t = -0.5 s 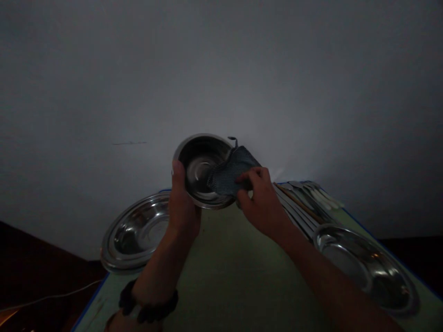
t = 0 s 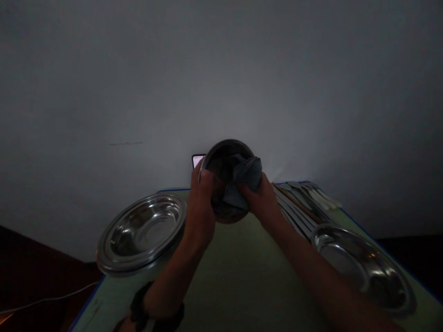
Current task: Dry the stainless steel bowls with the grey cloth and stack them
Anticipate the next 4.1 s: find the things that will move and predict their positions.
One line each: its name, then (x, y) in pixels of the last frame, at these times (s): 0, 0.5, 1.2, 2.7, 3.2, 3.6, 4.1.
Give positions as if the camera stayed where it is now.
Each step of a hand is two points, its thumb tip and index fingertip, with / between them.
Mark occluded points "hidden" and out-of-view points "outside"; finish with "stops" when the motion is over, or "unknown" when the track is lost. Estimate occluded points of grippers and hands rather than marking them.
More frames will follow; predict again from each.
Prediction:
small stainless steel bowl: (228, 181) (233, 203) (232, 200) (235, 204) (241, 204) (231, 206) (232, 202)
grey cloth: (243, 179) (246, 181) (252, 190) (250, 215) (252, 215) (249, 217) (247, 218)
right hand: (238, 182)/(248, 172) (245, 178)/(246, 180) (250, 187)/(255, 194) (252, 207)/(246, 206) (255, 205)/(247, 209) (251, 207)/(244, 207) (249, 208)/(243, 211)

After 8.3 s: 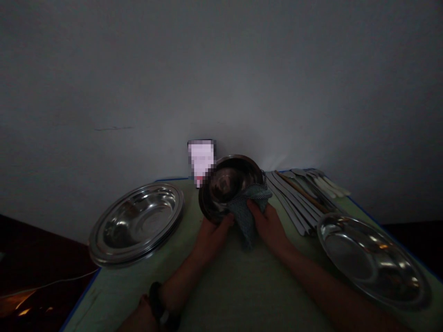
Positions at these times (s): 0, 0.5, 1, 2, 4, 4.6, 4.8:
small stainless steel bowl: (232, 191) (222, 194) (227, 192) (228, 196) (230, 194) (234, 194) (228, 195)
left hand: (234, 214)/(233, 204) (210, 214)/(211, 201) (224, 212)/(223, 201) (217, 216)/(217, 208) (232, 218)/(212, 187) (238, 221)/(229, 197) (224, 216)/(223, 205)

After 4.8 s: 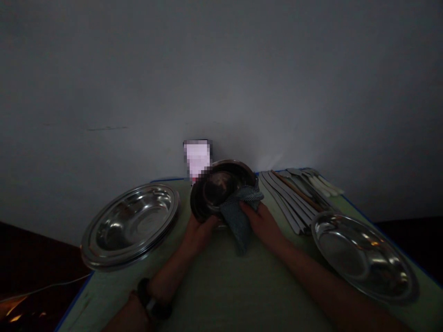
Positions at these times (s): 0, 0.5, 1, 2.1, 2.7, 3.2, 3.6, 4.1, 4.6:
small stainless steel bowl: (224, 195) (222, 197) (224, 198) (210, 157) (227, 219) (219, 178) (199, 168) (202, 174) (224, 170)
grey cloth: (240, 211) (240, 212) (241, 212) (246, 165) (252, 184) (256, 160) (264, 167) (264, 162) (216, 171)
left hand: (220, 216)/(219, 205) (212, 215)/(212, 201) (210, 216)/(210, 189) (203, 164)/(177, 87) (222, 195)/(235, 157) (198, 145)/(204, 132) (181, 139)/(186, 131) (191, 148)/(193, 139) (202, 149)/(210, 147)
right hand: (241, 200)/(236, 196) (241, 202)/(236, 198) (243, 201)/(238, 195) (246, 157)/(238, 157) (249, 176)/(249, 176) (263, 137)/(246, 151) (261, 149)/(252, 141) (275, 141)/(262, 143) (209, 171)/(206, 160)

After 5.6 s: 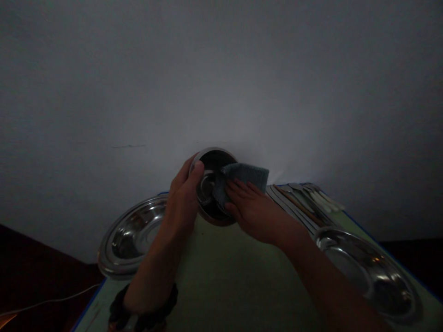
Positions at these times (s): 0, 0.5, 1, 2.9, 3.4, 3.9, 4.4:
small stainless steel bowl: (217, 186) (228, 188) (224, 193) (224, 190) (229, 206) (235, 231) (223, 193)
grey cloth: (240, 182) (221, 191) (235, 194) hidden (258, 189) (258, 209) (259, 181)
left hand: (205, 160)/(212, 154) (206, 164)/(216, 161) (202, 163)/(201, 155) (193, 172)/(200, 179) (211, 172)/(215, 188) (226, 190)/(230, 203) (196, 169)/(204, 179)
right hand: (226, 207)/(221, 189) (207, 221)/(195, 190) (228, 212)/(229, 213) unknown

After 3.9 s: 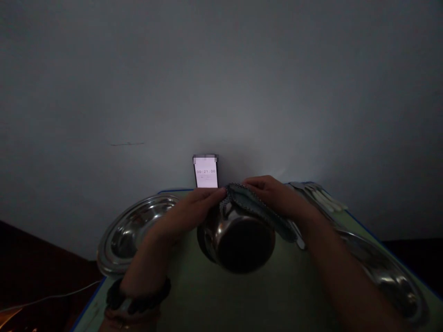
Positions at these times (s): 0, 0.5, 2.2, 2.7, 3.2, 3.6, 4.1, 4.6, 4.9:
small stainless steel bowl: (236, 231) (224, 191) (230, 222) (219, 192) (226, 195) (231, 230) (229, 188) (231, 227) (229, 193)
grey cloth: (260, 208) (261, 180) (260, 206) (263, 195) (265, 186) (257, 215) (265, 182) (260, 210) (263, 182)
left hand: (227, 189)/(231, 202) (196, 167)/(204, 177) (219, 184)/(220, 201) (192, 165)/(199, 178) (206, 175)/(209, 181) (231, 191)/(232, 203) (199, 168)/(207, 175) (227, 184)/(230, 199) (199, 166)/(207, 178)
right hand: (240, 188)/(240, 200) (251, 166)/(240, 172) (241, 180)/(239, 191) unknown

